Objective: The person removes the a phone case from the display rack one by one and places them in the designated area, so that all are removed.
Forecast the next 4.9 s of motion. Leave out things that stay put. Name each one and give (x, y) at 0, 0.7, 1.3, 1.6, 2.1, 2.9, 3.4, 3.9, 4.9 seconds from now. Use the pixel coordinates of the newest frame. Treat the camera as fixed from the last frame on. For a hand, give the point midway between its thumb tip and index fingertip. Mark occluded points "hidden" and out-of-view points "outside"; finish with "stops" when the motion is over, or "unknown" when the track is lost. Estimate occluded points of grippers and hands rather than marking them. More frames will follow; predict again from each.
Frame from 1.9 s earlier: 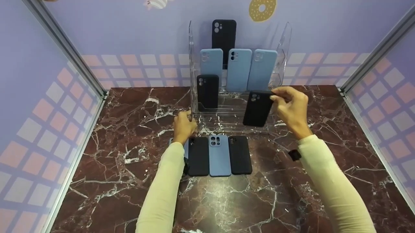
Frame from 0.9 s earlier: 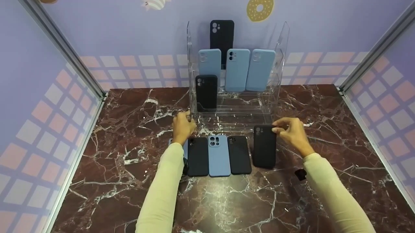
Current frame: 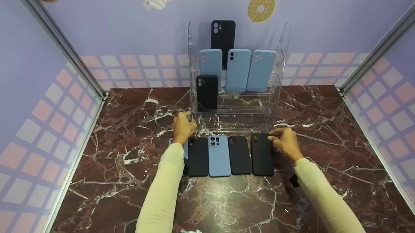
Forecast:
blue phone case: (185, 150) (185, 150) (169, 146) (166, 151) (163, 152) stops
blue phone case with large camera cutout: (219, 155) (219, 155) (215, 156) (210, 155) stops
black phone case: (239, 155) (239, 155) (236, 155) (231, 155) stops
black phone case: (262, 154) (260, 156) (257, 156) (252, 155) stops
right hand: (267, 133) (264, 134) (259, 134) (255, 134) (252, 135) (235, 106) (215, 85) (211, 80) (222, 76)

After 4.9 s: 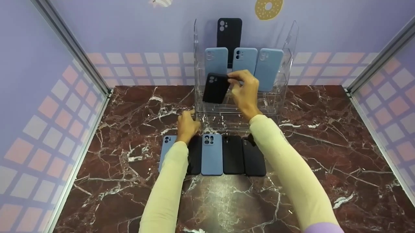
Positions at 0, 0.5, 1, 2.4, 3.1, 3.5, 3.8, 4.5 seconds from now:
black phone case: (216, 88) (233, 89) (257, 112) (281, 149) (278, 153) (277, 154) stops
right hand: (227, 75) (248, 77) (273, 99) (290, 128) (285, 131) (282, 132) (280, 133) (278, 134)

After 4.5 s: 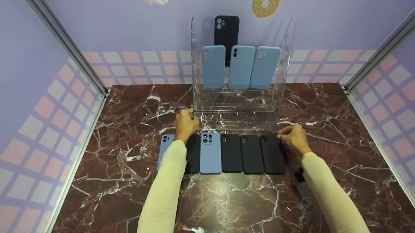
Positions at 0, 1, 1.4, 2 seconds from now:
right hand: (276, 132) (285, 88) (282, 63) (271, 53)

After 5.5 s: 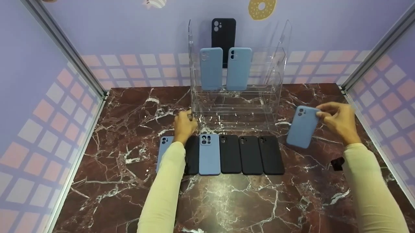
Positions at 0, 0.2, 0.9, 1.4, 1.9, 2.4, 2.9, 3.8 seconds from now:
light blue phone case: (303, 127) (302, 134) (297, 152) (293, 154) stops
right hand: (315, 109) (312, 115) (300, 130) (294, 133) (293, 133) (292, 118) (276, 86) unknown

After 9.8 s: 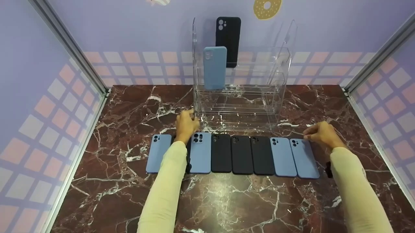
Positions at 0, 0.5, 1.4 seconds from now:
right hand: (301, 133) (285, 103) (230, 61)

